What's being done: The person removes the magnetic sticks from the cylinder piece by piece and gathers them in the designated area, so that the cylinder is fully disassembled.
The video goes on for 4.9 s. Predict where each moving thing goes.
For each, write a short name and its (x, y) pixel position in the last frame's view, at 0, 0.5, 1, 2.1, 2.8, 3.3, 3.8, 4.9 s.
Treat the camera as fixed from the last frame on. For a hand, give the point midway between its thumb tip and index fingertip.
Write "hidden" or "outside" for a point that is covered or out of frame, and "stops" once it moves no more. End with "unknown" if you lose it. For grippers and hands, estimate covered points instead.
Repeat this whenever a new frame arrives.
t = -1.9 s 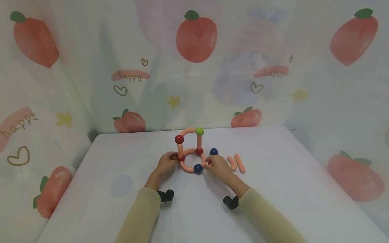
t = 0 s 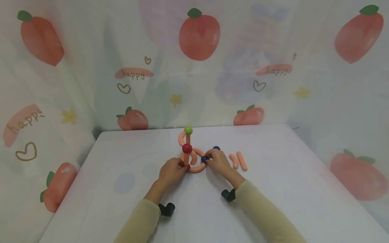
curved peach magnetic stick: (194, 158) (194, 158) (194, 159) (213, 156) (228, 163) stops
left hand: (193, 166) (188, 149) (197, 149) (197, 148) (197, 148) (198, 148) (191, 149) (187, 161)
right hand: (212, 158) (205, 150) (198, 153) (217, 147) (232, 155) (231, 156) (232, 156) (199, 169)

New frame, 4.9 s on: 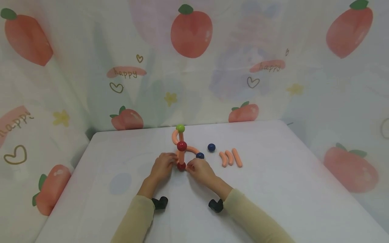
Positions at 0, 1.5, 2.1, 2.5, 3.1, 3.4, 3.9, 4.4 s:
green magnetic ball: (180, 128) (174, 136) (170, 141) stops
red magnetic ball: (182, 146) (191, 149) stops
curved peach magnetic stick: (174, 136) (179, 147) (179, 150) (181, 151) (180, 151) (179, 151) hidden hidden
straight peach magnetic stick: (182, 157) (191, 161) stops
straight peach magnetic stick: (181, 136) (175, 147) (171, 152) hidden hidden hidden hidden hidden
left hand: (183, 160) (191, 169) (191, 174) (194, 152) (190, 155) (188, 157) stops
right hand: (194, 167) (202, 166) (204, 162) (205, 142) (197, 150) stops

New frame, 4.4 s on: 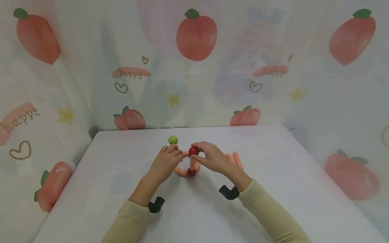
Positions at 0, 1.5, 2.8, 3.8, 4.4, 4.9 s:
red magnetic ball: (194, 151) (197, 144) (220, 149) hidden (221, 150) (221, 150)
left hand: (188, 160) (203, 159) (202, 159) (201, 160) (199, 170) (199, 170)
right hand: (198, 152) (203, 143) (226, 148) (211, 144) (197, 161) (196, 163)

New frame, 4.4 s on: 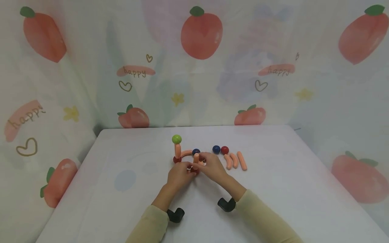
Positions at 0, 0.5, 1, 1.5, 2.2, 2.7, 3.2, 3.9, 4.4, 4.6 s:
straight peach magnetic stick: (196, 160) (195, 159) (195, 160) (197, 148) (245, 149) (249, 159) stops
left hand: (202, 169) (203, 170) (202, 171) (201, 172) (201, 172) (201, 172) (201, 170) (178, 157) (185, 157) (185, 159)
right hand: (200, 161) (199, 163) (200, 163) (203, 151) (251, 148) (255, 157) (255, 157) (206, 170) (198, 170) (201, 169)

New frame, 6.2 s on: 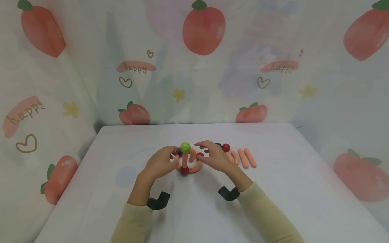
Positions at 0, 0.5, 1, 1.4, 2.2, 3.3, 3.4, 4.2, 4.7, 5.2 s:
green magnetic ball: (185, 147) (185, 148) (187, 148) (185, 148) (184, 148) (184, 148) (185, 148) (185, 148) (198, 122) (208, 141)
curved peach magnetic stick: (193, 155) (192, 159) (197, 158) (210, 154) (224, 159) stops
left hand: (187, 154) (195, 148) (196, 148) (195, 148) (195, 148) (193, 146) (193, 146) (193, 158) stops
right hand: (203, 151) (195, 153) (198, 151) (215, 148) (229, 152) (197, 143) (193, 146) (191, 148) (204, 125) (214, 140)

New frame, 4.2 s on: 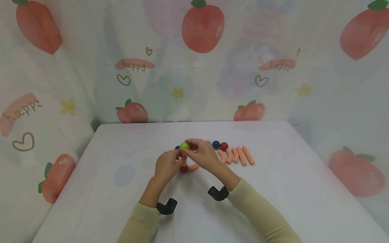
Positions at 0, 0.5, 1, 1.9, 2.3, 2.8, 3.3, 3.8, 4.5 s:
green magnetic ball: (185, 146) (198, 120) (207, 140) (207, 144) stops
straight peach magnetic stick: (184, 159) (184, 158) (184, 157) (184, 158) (185, 157) (184, 157) (184, 158) (196, 129) (251, 143)
left hand: (192, 156) (192, 156) (192, 156) (192, 156) (192, 158) (191, 163) stops
right hand: (191, 146) (204, 123) (213, 138) (211, 142) (200, 142) (189, 158) (189, 161) (201, 131) (257, 142)

